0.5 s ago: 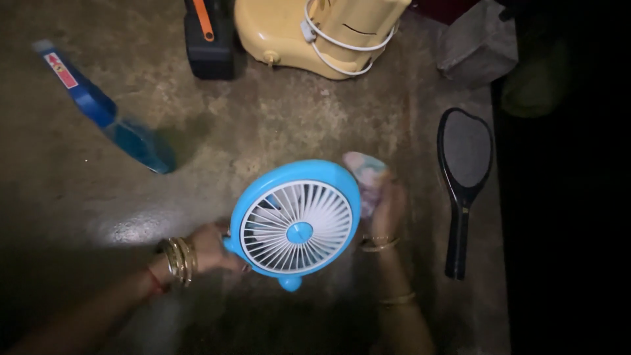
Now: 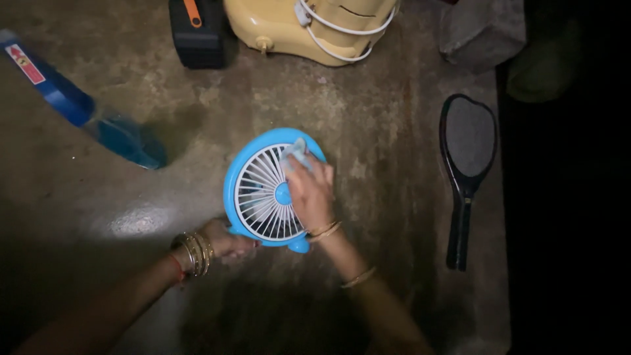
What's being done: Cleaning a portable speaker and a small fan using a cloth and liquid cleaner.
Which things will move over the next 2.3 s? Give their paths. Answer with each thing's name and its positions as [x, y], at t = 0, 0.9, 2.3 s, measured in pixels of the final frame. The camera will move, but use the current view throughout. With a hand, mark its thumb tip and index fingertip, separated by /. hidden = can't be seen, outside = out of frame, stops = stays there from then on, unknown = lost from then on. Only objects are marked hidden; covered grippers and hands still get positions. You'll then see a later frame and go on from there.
small blue and white fan: [272, 189] [285, 197] [294, 198]
pale patterned cleaning cloth: [297, 158] [273, 207] [278, 196]
left hand: [257, 245]/[246, 249] [258, 240]/[246, 233] [266, 240]/[240, 234]
right hand: [290, 182]/[288, 162] [281, 227]/[268, 211] [288, 219]/[275, 199]

